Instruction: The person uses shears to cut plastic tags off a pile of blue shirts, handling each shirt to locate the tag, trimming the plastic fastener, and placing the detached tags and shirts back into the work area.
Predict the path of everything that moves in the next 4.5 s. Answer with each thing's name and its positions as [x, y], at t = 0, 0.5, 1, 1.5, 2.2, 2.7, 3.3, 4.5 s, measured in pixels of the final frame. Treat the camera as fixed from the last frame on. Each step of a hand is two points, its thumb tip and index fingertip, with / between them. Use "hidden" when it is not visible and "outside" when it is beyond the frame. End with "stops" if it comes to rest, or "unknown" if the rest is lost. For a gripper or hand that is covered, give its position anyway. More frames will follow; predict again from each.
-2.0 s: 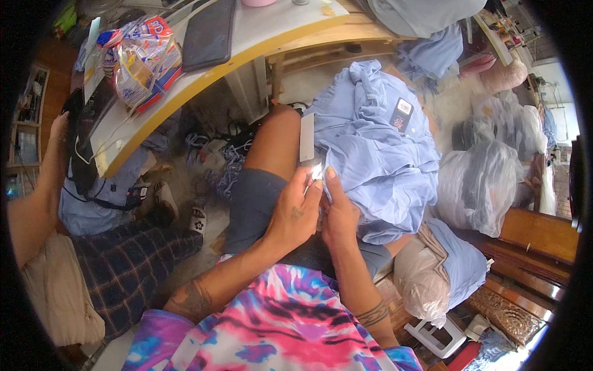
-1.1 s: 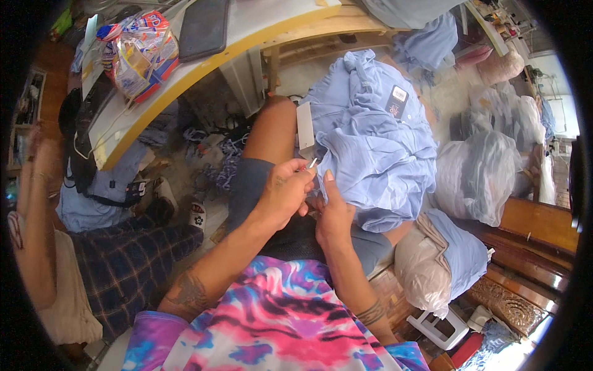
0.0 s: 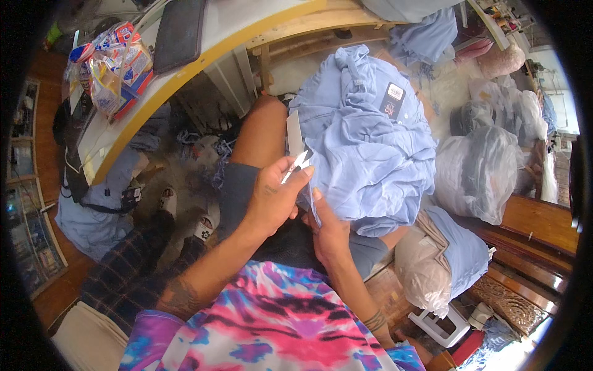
small metal thread shears: [296, 166] [297, 173] [297, 174] [290, 167] [324, 119] [328, 158] [302, 160] [296, 149]
light blue shirt with dark tag: [369, 148] [370, 147] [365, 147] [366, 148] [385, 135] [382, 137] [365, 135] [365, 137]
left hand: [311, 169]/[308, 171] [309, 177]/[306, 181] [302, 177]/[305, 180] [294, 168]/[299, 171] [335, 120]/[337, 118] [341, 158]/[340, 150] [308, 168]/[312, 168] [301, 152]/[304, 155]
right hand: [317, 194]/[317, 190] [328, 176]/[314, 175] [312, 167]/[306, 178] [311, 180]/[315, 172] [360, 111]/[343, 106] [363, 149]/[349, 143] [333, 146]/[323, 155] [315, 157]/[308, 160]

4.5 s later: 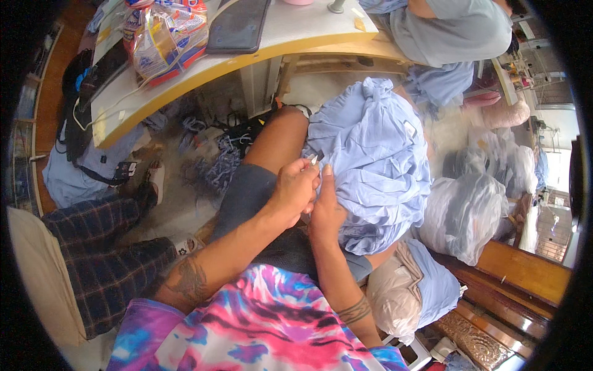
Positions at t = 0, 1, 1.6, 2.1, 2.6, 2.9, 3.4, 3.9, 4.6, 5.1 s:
small metal thread shears: [313, 162] [315, 166] [316, 163] [310, 163] [453, 161] [346, 182] [337, 187] [340, 182] [335, 179] [341, 175]
light blue shirt with dark tag: [375, 165] [375, 161] [374, 155] [373, 156] [445, 183] [401, 180] [396, 174] stops
left hand: [317, 166]/[319, 170] [316, 170]/[317, 175] [313, 166]/[315, 171] [322, 168]/[318, 170] [467, 175]/[457, 175] [356, 193]/[349, 195] [349, 193]/[344, 196] [341, 186]/[340, 184] [335, 184]/[338, 184] [338, 177]/[339, 181]
right hand: [327, 173]/[319, 174] [334, 175]/[330, 175] [334, 180]/[340, 177] [322, 187]/[319, 182] [430, 200]/[425, 186] [350, 212]/[349, 193] [362, 183]/[349, 183] [356, 184]/[344, 182] [355, 182]/[343, 188] [358, 181]/[349, 192]

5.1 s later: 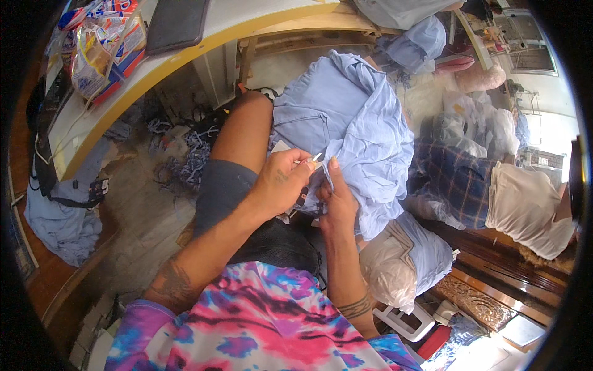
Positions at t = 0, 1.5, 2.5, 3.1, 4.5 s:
small metal thread shears: [314, 160] [312, 168] [312, 164] [313, 161] [307, 178]
left hand: [311, 162]/[313, 165] [315, 172]/[317, 170] [315, 170]/[313, 170] [316, 167]/[317, 167] [317, 182]/[314, 175]
right hand: [333, 162]/[325, 175] [338, 161]/[322, 166] [337, 160]/[315, 166] [333, 159]/[314, 161] [333, 159]/[318, 157]

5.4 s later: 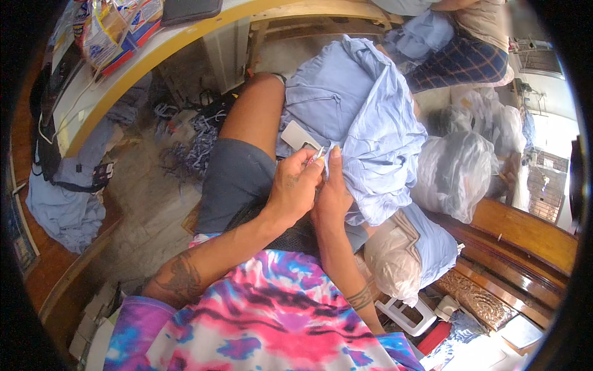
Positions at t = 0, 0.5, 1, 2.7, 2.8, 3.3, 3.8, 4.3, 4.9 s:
small metal thread shears: [317, 156] [308, 155] [312, 155] [306, 147] [304, 148] [300, 150] [313, 160] [314, 155] [312, 156]
left hand: [320, 160]/[322, 162] [317, 157]/[319, 150] [318, 159]/[320, 149] [307, 151]/[309, 153] [306, 150]/[309, 153] [320, 156]/[314, 155] [324, 166]/[317, 164] [318, 160]/[314, 162] [318, 159]/[312, 166]
right hand: [336, 153]/[325, 157] [333, 161]/[320, 160] [339, 142]/[325, 143] [327, 156]/[320, 165] [329, 155]/[322, 167] [342, 156]/[329, 164] [343, 147]/[324, 143] [340, 149]/[322, 144] [337, 149]/[322, 144]

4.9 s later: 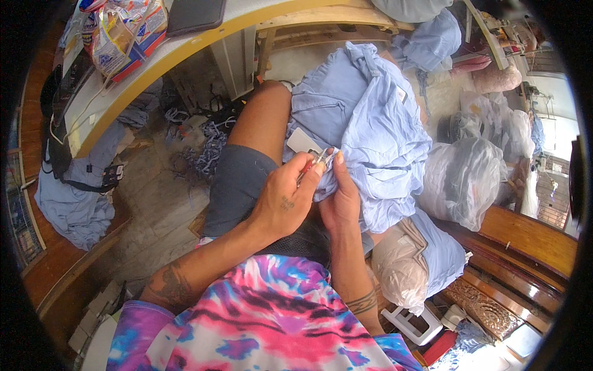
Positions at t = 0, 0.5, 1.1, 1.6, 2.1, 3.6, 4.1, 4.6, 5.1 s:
small metal thread shears: [316, 162] [315, 162] [313, 159] [312, 159] [308, 161] [311, 153] [312, 146] [320, 148] [316, 161]
light blue shirt with dark tag: [386, 144] [386, 144] [385, 143] [383, 143] [377, 143] [380, 139] [394, 141] [401, 150] [397, 145]
left hand: [321, 166]/[316, 173] [320, 167]/[314, 172] [317, 167]/[314, 172] [317, 165]/[315, 168] [313, 166]/[316, 163] [314, 163]/[318, 156] [315, 152]/[315, 138] [325, 155]/[328, 146] [316, 148]/[320, 161]
right hand: [342, 156]/[327, 151] [341, 156]/[326, 151] [335, 158]/[322, 152] [333, 161]/[321, 155] [326, 168]/[318, 160] [326, 163]/[312, 157] [335, 146]/[317, 140] [345, 145]/[331, 141] [340, 144]/[316, 154]

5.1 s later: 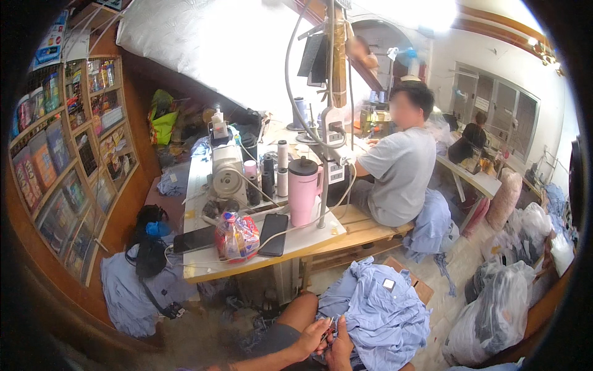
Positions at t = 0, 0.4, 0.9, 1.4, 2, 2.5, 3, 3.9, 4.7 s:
small metal thread shears: [329, 329] [332, 325] [325, 332] [322, 334] [326, 335] [334, 331] [333, 328] [336, 323] [341, 331]
left hand: [328, 321]/[332, 330] [329, 317]/[334, 329] [324, 323]/[329, 334] [326, 323]/[329, 334] [329, 323]/[337, 334] [327, 321]/[342, 331] [322, 320]/[333, 330] [329, 316]/[342, 327] [334, 325]/[344, 338]
right hand: [346, 320]/[331, 328] [346, 320]/[333, 326] [339, 325]/[331, 331] [337, 326]/[327, 333] [346, 325]/[336, 330] [351, 323]/[342, 326] [346, 322]/[336, 324] [353, 330]/[340, 329] [352, 335]/[344, 338]

